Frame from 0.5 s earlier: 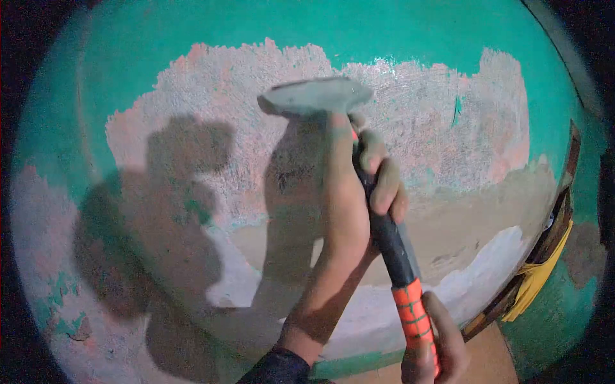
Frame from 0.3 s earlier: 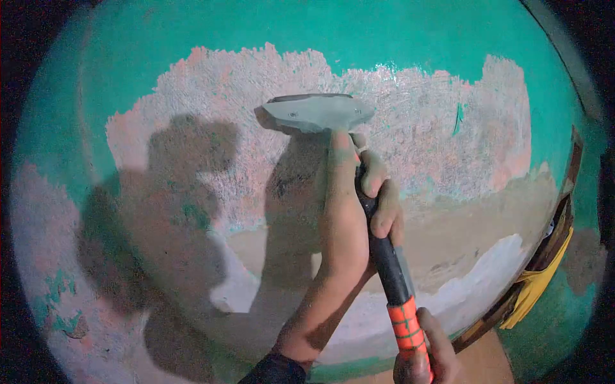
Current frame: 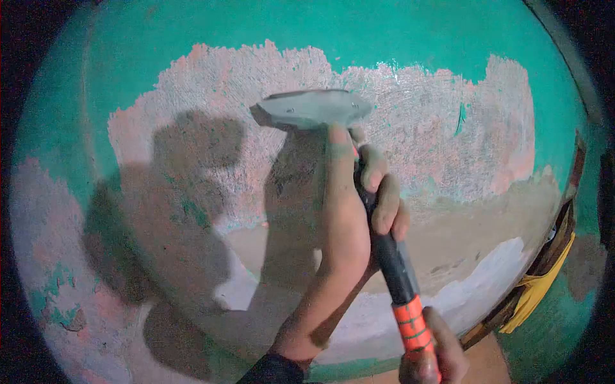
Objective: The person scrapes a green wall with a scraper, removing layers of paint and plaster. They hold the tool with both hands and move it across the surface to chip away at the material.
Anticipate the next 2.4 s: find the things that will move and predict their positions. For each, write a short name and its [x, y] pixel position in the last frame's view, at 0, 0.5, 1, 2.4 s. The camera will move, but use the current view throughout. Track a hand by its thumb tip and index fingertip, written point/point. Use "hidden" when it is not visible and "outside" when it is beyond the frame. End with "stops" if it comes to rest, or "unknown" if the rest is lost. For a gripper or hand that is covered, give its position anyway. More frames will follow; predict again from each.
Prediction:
metal paint scraper with black and orange handle: [388, 252] [388, 243] [390, 239] [390, 228]
left hand: [329, 125]/[361, 139] [333, 115]/[366, 117] [337, 106]/[370, 112] [312, 83]/[345, 99]
right hand: [433, 364]/[431, 308] [439, 354]/[431, 300] [427, 343]/[432, 290] [443, 353]/[443, 287]

